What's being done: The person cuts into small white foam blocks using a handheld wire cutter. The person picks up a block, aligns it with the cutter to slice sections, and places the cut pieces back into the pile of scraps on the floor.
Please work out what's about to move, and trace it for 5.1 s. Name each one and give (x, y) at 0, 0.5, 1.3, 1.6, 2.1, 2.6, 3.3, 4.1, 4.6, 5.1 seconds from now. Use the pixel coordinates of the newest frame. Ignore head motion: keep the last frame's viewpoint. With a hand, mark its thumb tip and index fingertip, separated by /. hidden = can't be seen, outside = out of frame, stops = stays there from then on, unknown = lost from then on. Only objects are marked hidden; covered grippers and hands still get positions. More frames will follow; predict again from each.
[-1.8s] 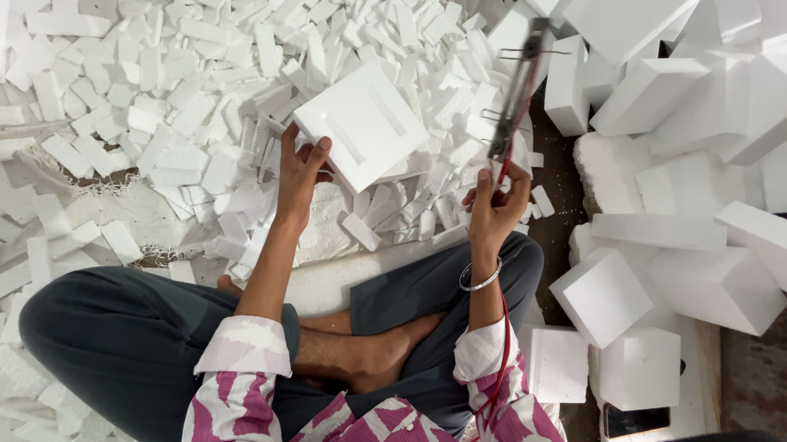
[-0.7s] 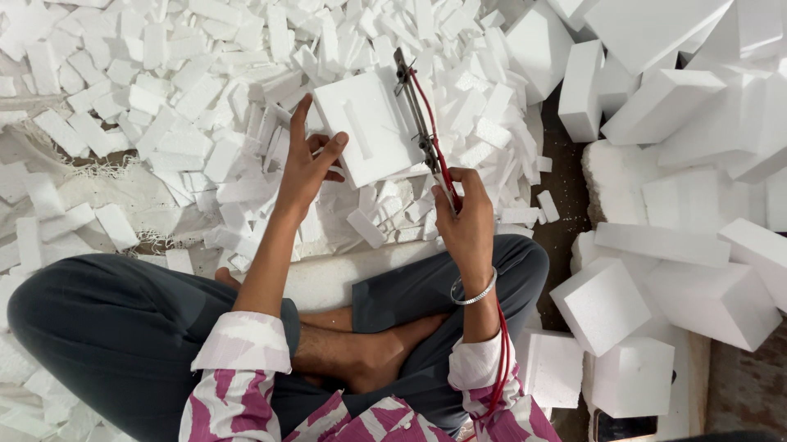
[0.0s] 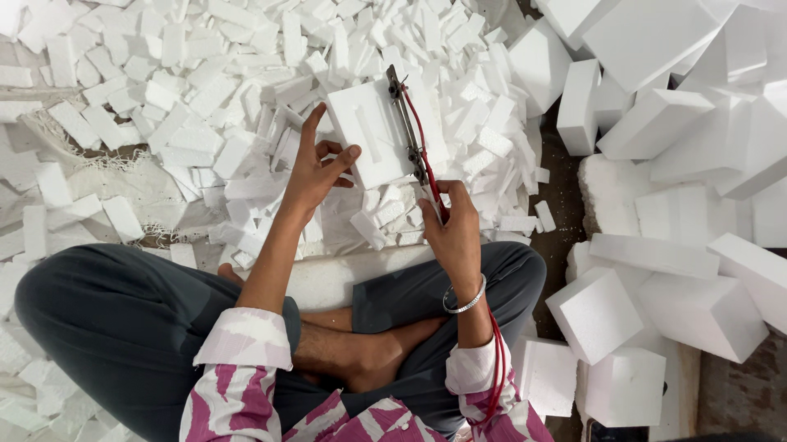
handheld wire cutter with red cable: (409, 131) (393, 133) (377, 136) (454, 111) (538, 125) (572, 118) (555, 125) (544, 132) (552, 119) (530, 114)
white foam block: (380, 130) (381, 128) (386, 123) (382, 127) (192, 174) hidden hidden hidden hidden hidden
white foam block: (595, 314) (595, 314) (595, 314) (595, 314) (595, 314) (595, 314) (595, 314) (673, 327) (358, 129) (390, 136)
left hand: (358, 148)/(320, 106) (359, 148)/(320, 106) (360, 147)/(322, 104) (355, 147)/(322, 106) (331, 211)/(330, 170) (360, 290)/(365, 264) (522, 308)/(539, 292) (607, 316)/(598, 261) (335, 175)/(307, 152) (360, 155)/(339, 126)
right hand: (418, 199)/(432, 190) (405, 205)/(422, 194) (395, 209)/(408, 198) (442, 198)/(452, 190) (514, 178)/(515, 182) (540, 167)/(540, 172) (524, 178)/(529, 176) (517, 173)/(522, 171) (522, 169)/(526, 172) (496, 187)/(503, 190)

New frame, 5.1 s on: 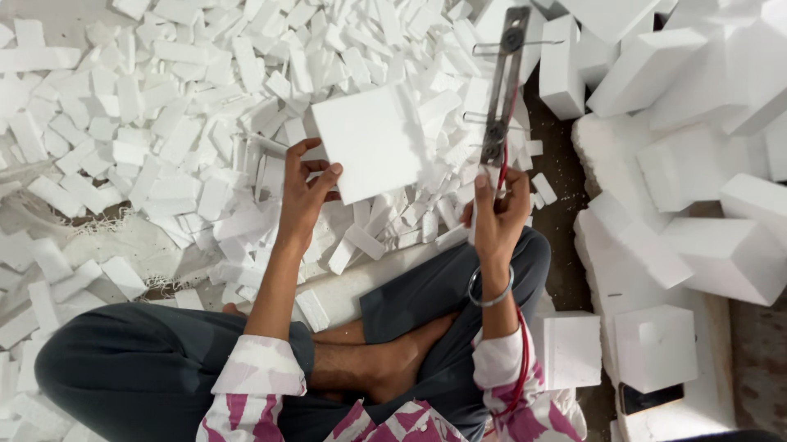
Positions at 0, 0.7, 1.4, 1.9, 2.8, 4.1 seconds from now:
handheld wire cutter with red cable: (503, 96) (422, 135) (416, 139) (397, 146) (367, 155) (528, 91)
white foam block: (368, 142) (373, 143) (381, 144) (382, 143) (385, 142) (373, 141)
left hand: (340, 167)/(316, 141) (348, 166)/(323, 141) (353, 169)/(328, 142) (354, 169)/(329, 143) (354, 169)/(327, 138) (314, 155)/(288, 131)
right hand: (482, 176)/(489, 177) (436, 210)/(445, 197) (427, 211)/(439, 200) (410, 217)/(422, 205) (385, 226)/(400, 213) (497, 160)/(510, 160)

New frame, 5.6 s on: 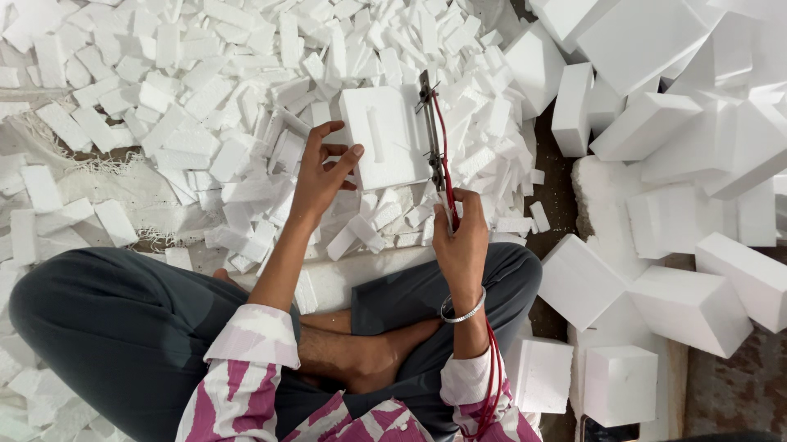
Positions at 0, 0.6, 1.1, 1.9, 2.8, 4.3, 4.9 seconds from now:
handheld wire cutter with red cable: (433, 135) (416, 137) (399, 137) (378, 138) (529, 120) (532, 139) (518, 128)
white foam block: (390, 136) (393, 134) (393, 133) (395, 130) (344, 154) hidden hidden
white foam block: (575, 281) (575, 281) (575, 281) (575, 281) (575, 281) (575, 281) (594, 329)
left hand: (359, 148)/(340, 124) (365, 151)/(342, 124) (366, 150)/(344, 124) (367, 148)/(343, 122) (298, 156)/(287, 118) (605, 327)/(639, 298) (576, 331)/(598, 298)
right hand: (438, 204)/(453, 194) (421, 207)/(436, 200) (405, 210)/(420, 202) (387, 212)/(401, 203) (501, 170)/(509, 172) (502, 190)/(501, 192) (496, 190)/(503, 189)

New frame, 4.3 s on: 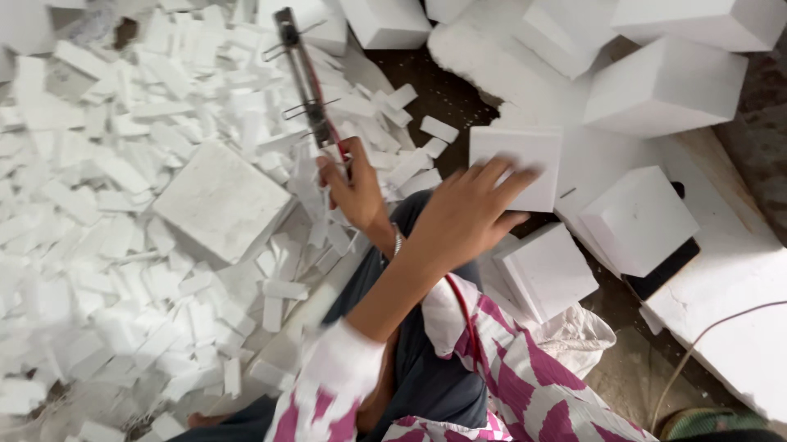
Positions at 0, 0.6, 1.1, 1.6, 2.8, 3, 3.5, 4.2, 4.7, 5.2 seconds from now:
handheld wire cutter with red cable: (307, 86) (277, 93) (279, 105) (267, 85) (197, 180) (200, 182) (201, 191) (170, 220) (159, 236) (159, 239)
white foam block: (516, 166) (543, 203) (220, 214) (180, 208) (195, 200) stops
left hand: (519, 217)/(529, 165) (530, 215)/(532, 166) (209, 270)/(175, 246) (177, 256)/(183, 260) (195, 235)/(187, 238) (195, 233)/(185, 235) (194, 234)/(186, 236) (183, 237)/(156, 218) (185, 237)/(157, 218) (190, 235)/(154, 218)
right hand: (323, 160)/(332, 157) (313, 169)/(325, 157) (304, 169)/(316, 167) (298, 163)/(310, 161) (262, 240)/(269, 223) (264, 239)/(269, 222) (261, 246)/(270, 232) (233, 276)/(243, 257) (222, 293)/(237, 273) (228, 287)/(234, 273)

